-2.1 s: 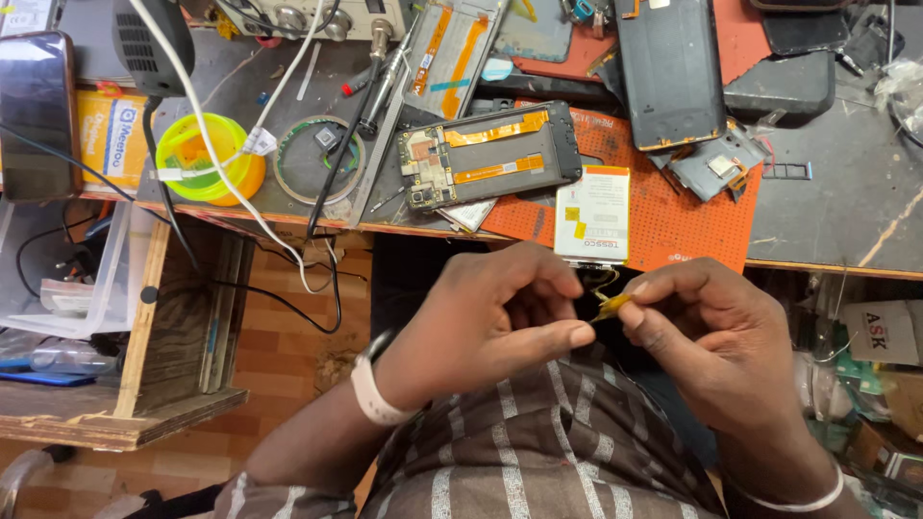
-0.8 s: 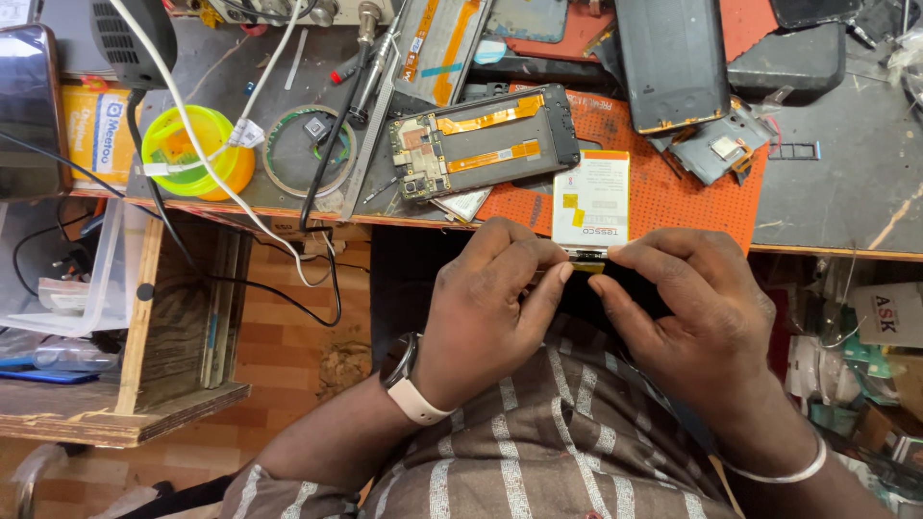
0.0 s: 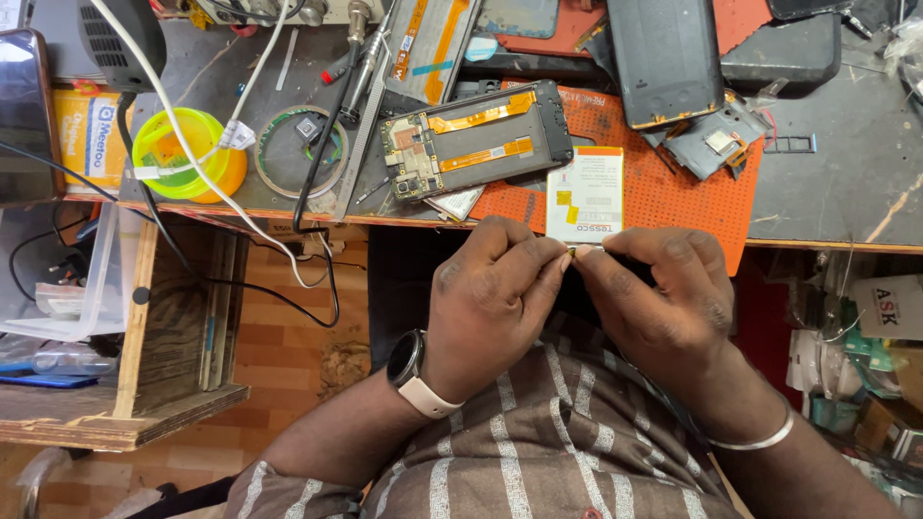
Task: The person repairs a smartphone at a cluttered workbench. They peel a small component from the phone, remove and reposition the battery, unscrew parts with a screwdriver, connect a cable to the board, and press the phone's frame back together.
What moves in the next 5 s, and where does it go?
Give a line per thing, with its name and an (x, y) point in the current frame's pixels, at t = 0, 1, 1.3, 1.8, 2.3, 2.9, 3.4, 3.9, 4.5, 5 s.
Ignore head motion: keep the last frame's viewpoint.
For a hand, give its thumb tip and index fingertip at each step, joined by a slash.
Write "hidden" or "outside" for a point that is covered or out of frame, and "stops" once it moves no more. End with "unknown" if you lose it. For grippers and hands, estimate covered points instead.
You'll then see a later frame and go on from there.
white Tessco phone battery: (584, 196) (587, 189) (587, 189) (587, 188) (585, 187) (586, 185) (587, 184) (602, 167) (601, 138) (612, 148)
small strip of yellow tape: (573, 252) (579, 243) (578, 244) (578, 243) (579, 241) (581, 241) (583, 236) (606, 200) (615, 125) (614, 111)
left hand: (563, 265)/(560, 247) (550, 249)/(566, 238) (556, 245)/(563, 241) (567, 255)/(563, 238) (573, 248)/(567, 241) (554, 253)/(570, 235) (567, 249)/(568, 235) (573, 214)/(582, 189) (583, 145)/(586, 114) (595, 129)/(585, 101)
right hand: (586, 262)/(585, 250) (598, 249)/(594, 243) (596, 249)/(595, 245) (591, 253)/(602, 242) (595, 250)/(607, 240) (596, 249)/(601, 238) (605, 251)/(602, 231) (618, 226)/(636, 198) (645, 117)/(653, 103) (629, 129)/(645, 90)

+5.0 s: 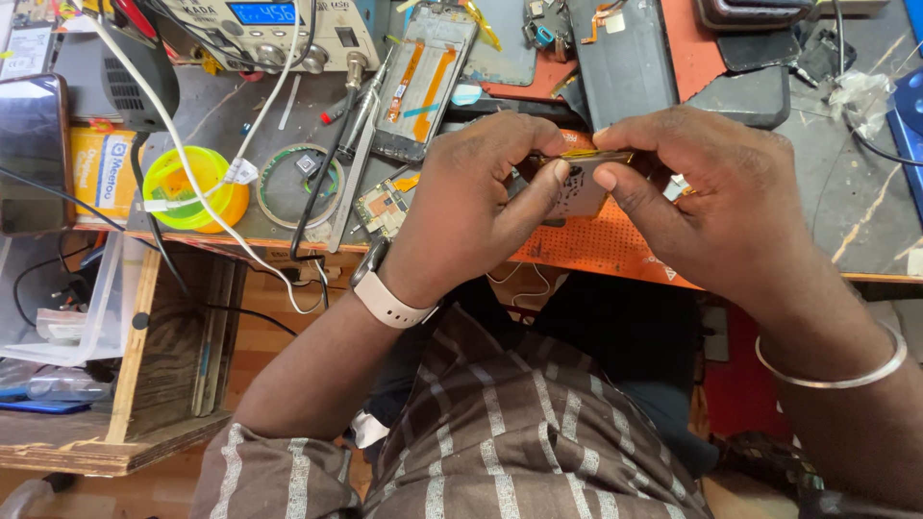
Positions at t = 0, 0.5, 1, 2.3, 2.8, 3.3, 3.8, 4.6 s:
white Tessco phone battery: (580, 186) (572, 187) (570, 187) (577, 197) (570, 213) (583, 208) (604, 191) (582, 315)
small strip of yellow tape: (580, 154) (571, 154) (578, 149) (573, 179) (572, 202) (585, 201) (616, 173) (570, 276)
left hand: (564, 169)/(554, 145) (569, 167)/(564, 138) (569, 159)/(558, 147) (571, 213)/(551, 158) (542, 200)/(532, 191) (571, 214)/(562, 194) (553, 217)/(506, 134) (576, 340)/(580, 323)
right hand: (594, 170)/(607, 136) (598, 165)/(601, 145) (596, 161)/(598, 134) (602, 179)/(609, 160) (610, 200)/(615, 188) (608, 203)/(617, 188) (610, 213)/(628, 185) (616, 343)/(606, 322)

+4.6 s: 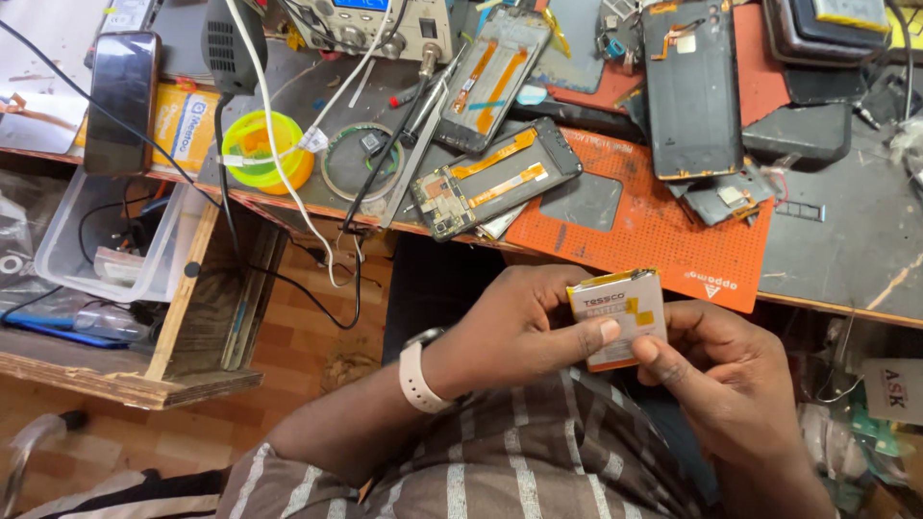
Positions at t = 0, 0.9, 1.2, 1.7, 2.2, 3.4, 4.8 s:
white Tessco phone battery: (619, 317) (650, 326) (672, 327) (617, 317) (601, 304) (584, 322) (584, 390)
opened smartphone with exposed circuit board: (495, 179) (503, 180) (510, 223) (553, 280) (573, 273) (571, 301) (585, 355)
small strip of yellow tape: (611, 278) (650, 281) (666, 293) (590, 283) (581, 265) (578, 275) (590, 352)
left hand: (614, 337)/(618, 323) (470, 250)/(451, 152) (464, 280)/(452, 175) (508, 331)/(513, 177) (568, 320)/(566, 269) (552, 292)/(572, 268) (588, 330)/(581, 316)
right hand: (648, 350)/(639, 330) (677, 355)/(662, 332) (700, 340)/(673, 321) (657, 303)/(630, 302) (618, 304)/(633, 287) (624, 343)/(614, 316) (607, 356)/(601, 328)

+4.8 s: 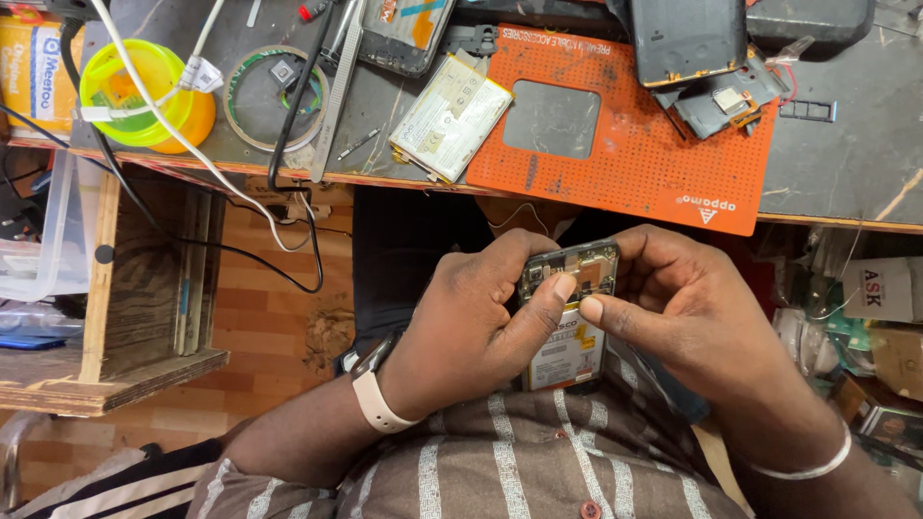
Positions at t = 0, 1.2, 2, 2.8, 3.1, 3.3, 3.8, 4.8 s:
white Tessco phone battery: (567, 350) (567, 357) (582, 364) (583, 364) (586, 367) (587, 368) (591, 366) (579, 360)
opened smartphone with exposed circuit board: (565, 314) (566, 317) (580, 321) (584, 321) (589, 324) (589, 325) (592, 323) (577, 317)
small strip of yellow tape: (571, 307) (554, 311) (573, 317) (573, 320) (576, 325) (577, 326) (579, 325) (565, 314)
left hand: (567, 286)/(559, 268) (565, 323)/(574, 239) (582, 332)/(599, 244) (579, 339)/(595, 250) (585, 344)/(606, 254) (585, 343)/(607, 255) (588, 343)/(612, 258) (582, 328)/(591, 235)
right hand: (591, 307)/(583, 275) (589, 310)/(572, 292) (596, 311)/(575, 293) (599, 322)/(568, 291) (601, 322)/(572, 303) (600, 325)/(573, 305) (604, 323)/(576, 304) (593, 305)/(560, 280)

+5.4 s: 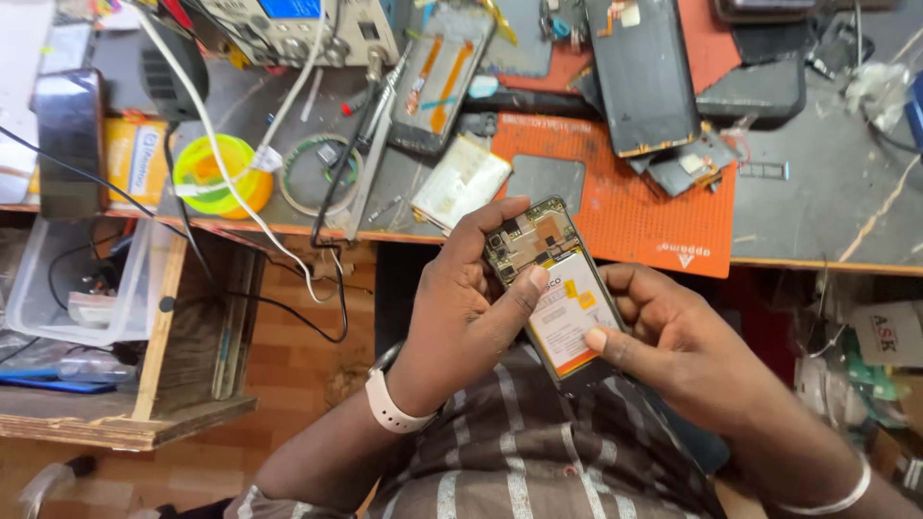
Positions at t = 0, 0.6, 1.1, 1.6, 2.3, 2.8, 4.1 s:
white Tessco phone battery: (568, 313) (642, 281) hidden hidden hidden hidden hidden
opened smartphone with exposed circuit board: (558, 296) (620, 280) (560, 152) (582, 133) (610, 123) (620, 121) (607, 110)
small strip of yellow tape: (557, 261) (588, 258) hidden hidden hidden hidden hidden
left hand: (544, 271)/(530, 196) (549, 259)/(573, 242) (525, 152)/(515, 119) (570, 135)/(547, 102) (601, 129)/(583, 88) (610, 122)/(599, 78) (606, 68)/(589, 31)
right hand: (595, 337)/(574, 289) (675, 263)/(599, 253) (589, 169)/(593, 133) (598, 148)/(620, 127) (616, 140)/(643, 125) (626, 142)/(653, 124) (629, 112)/(649, 92)

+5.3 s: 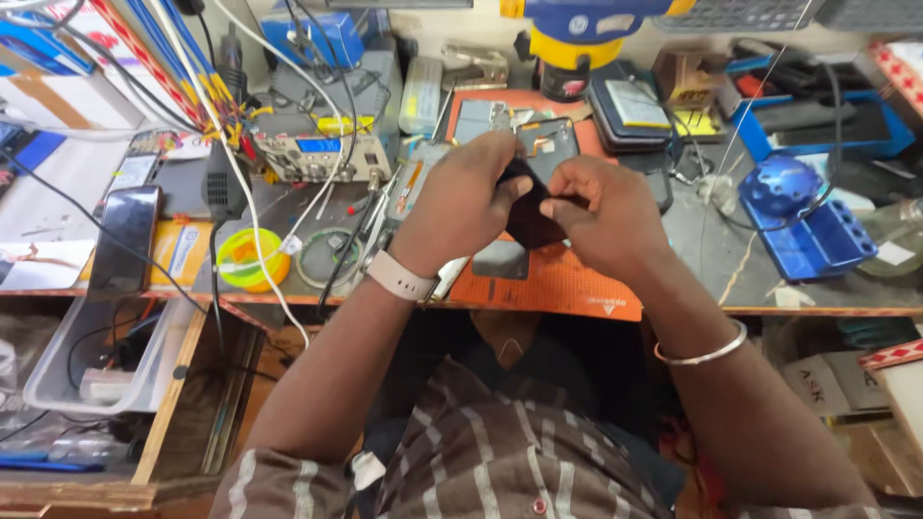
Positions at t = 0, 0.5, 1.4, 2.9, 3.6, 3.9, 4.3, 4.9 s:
left hand: (526, 185)/(517, 156) (526, 185)/(517, 157) (525, 187)/(515, 162) (545, 184)/(522, 158) (542, 186)/(522, 164) (541, 186)/(522, 163) (541, 187)/(520, 164) (549, 191)/(528, 173)

